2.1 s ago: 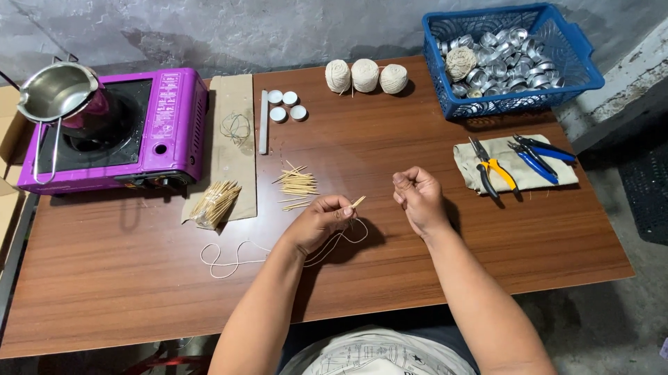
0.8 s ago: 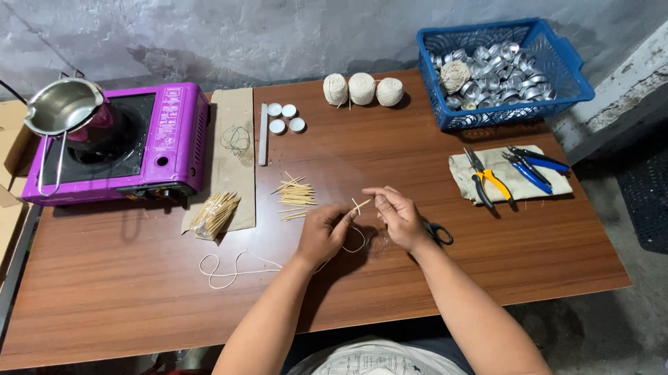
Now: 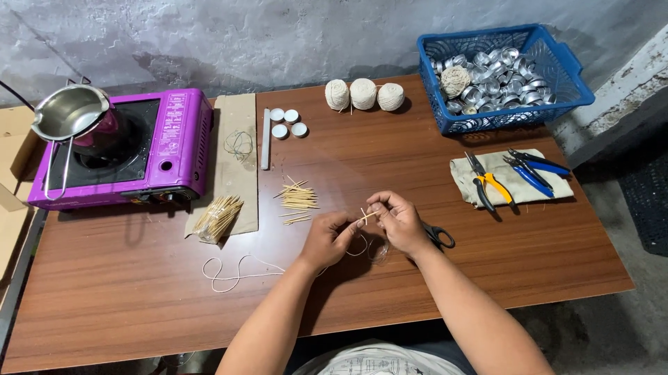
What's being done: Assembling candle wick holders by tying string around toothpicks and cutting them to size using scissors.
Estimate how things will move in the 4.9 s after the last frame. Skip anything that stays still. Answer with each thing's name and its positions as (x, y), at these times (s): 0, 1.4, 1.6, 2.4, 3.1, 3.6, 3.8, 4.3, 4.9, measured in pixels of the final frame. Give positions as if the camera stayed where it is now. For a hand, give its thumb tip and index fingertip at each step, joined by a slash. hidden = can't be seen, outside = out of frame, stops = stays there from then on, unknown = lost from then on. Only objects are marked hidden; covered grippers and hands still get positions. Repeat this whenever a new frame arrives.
right hand: (374, 203)/(369, 200) (364, 218)/(361, 209) (366, 215)/(362, 212) (368, 218)/(363, 216) (370, 219)/(367, 203) (364, 219)/(364, 208) (366, 216)/(369, 205) (365, 215)/(364, 210) (369, 216)/(363, 217)

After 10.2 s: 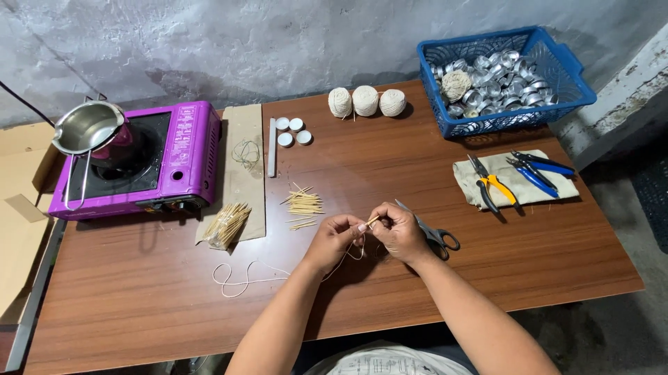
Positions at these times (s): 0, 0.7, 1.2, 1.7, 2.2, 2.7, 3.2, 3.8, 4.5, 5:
toothpick wick holder with short wick: (371, 222) (369, 218) (365, 216) (367, 224) (368, 227) (361, 217) (354, 210) (356, 213) stops
black-handled scissors: (431, 234) (431, 234) (431, 234) (431, 234) (431, 234) (431, 234) (431, 234) (431, 234) (430, 231) (447, 219)
left hand: (364, 226)/(365, 227) (365, 219)/(368, 217) (357, 222)/(360, 221) (356, 229)/(354, 234) (362, 231)/(363, 230) (353, 225)/(357, 222) (350, 216)/(351, 217) (350, 219)/(353, 219) stops
right hand: (372, 223)/(369, 222) (373, 220)/(370, 216) (372, 216)/(368, 215) (371, 218)/(368, 221) (371, 218)/(366, 221) (368, 221)/(365, 223) (370, 220)/(367, 220) (455, 182)/(451, 175) (441, 250)/(439, 229) (438, 240)/(436, 226)

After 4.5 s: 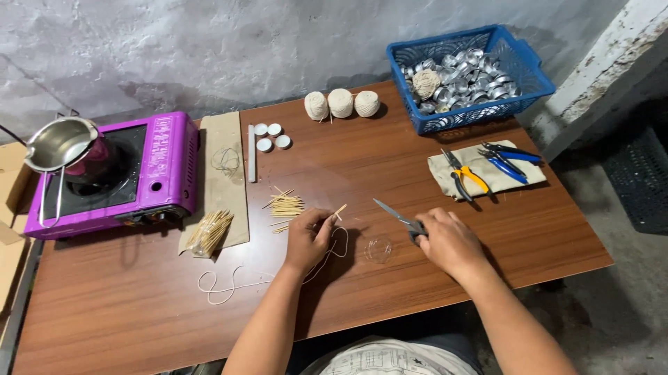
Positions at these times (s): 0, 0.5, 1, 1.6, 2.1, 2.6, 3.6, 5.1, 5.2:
toothpick wick holder with short wick: (338, 211) (338, 210) (340, 210) (341, 211) (341, 211) (334, 206) (349, 214) (356, 228) (357, 227)
black-handled scissors: (408, 223) (421, 209) (373, 266) (364, 255) (364, 252) (370, 249) (381, 207) (420, 216) (420, 216)
left hand: (335, 217)/(336, 216) (334, 216)/(336, 215) (335, 216)/(336, 216) (337, 217)/(337, 218) (338, 218)/(336, 217) (331, 213)/(333, 212) (346, 222)/(345, 220) (349, 228)/(352, 229) (349, 228)/(352, 229)
right hand: (420, 241)/(418, 220) (416, 230)/(413, 218) (368, 289)/(358, 279) (364, 264)/(353, 272) (360, 258)/(353, 267) (365, 256)/(359, 260) (381, 213)/(366, 195) (359, 229)/(360, 227) (359, 228)/(360, 227)

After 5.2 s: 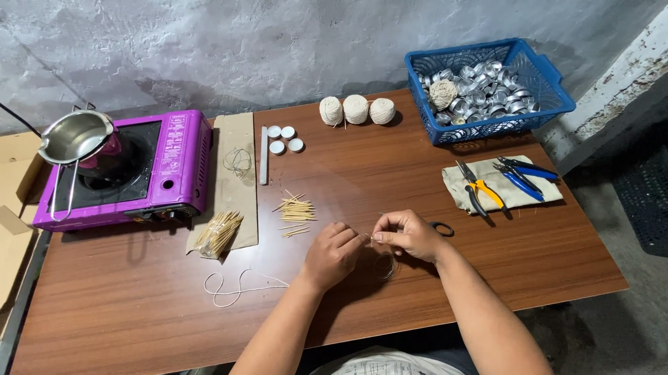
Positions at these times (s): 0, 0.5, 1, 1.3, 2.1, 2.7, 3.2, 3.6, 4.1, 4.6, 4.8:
right hand: (371, 239)/(372, 238) (382, 229)/(375, 221) (374, 234)/(372, 231) (373, 234)/(372, 232) (374, 238)/(373, 231) (373, 237)/(372, 233) (377, 230)/(377, 221) (376, 228)/(374, 229) (375, 229)/(376, 235) stops

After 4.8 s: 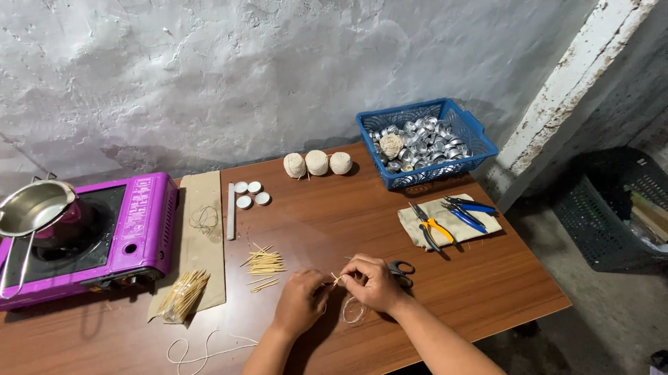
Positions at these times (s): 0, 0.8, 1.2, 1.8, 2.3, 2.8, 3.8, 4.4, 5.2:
toothpick wick holder with short wick: (336, 279) (335, 279) (334, 276) (335, 274) (327, 267) (328, 270) (295, 256) (297, 249) (302, 216)
empty aluminium tealight cup: hidden hidden hidden hidden hidden (426, 124) (304, 218) stops
left hand: (333, 288)/(333, 282) (330, 288)/(334, 284) (333, 286)/(333, 286) (332, 283)/(334, 280) (327, 275)/(327, 276) (327, 275)/(327, 276) (298, 262)/(301, 264) (305, 257)/(307, 255) (287, 253)/(287, 253)
right hand: (341, 277)/(344, 281) (338, 278)/(342, 282) (335, 279)/(340, 284) (342, 266)/(340, 266) (411, 143)/(413, 131) (418, 124)/(420, 126) (306, 227)/(300, 219) (304, 264)/(303, 268) (306, 227)/(308, 235)

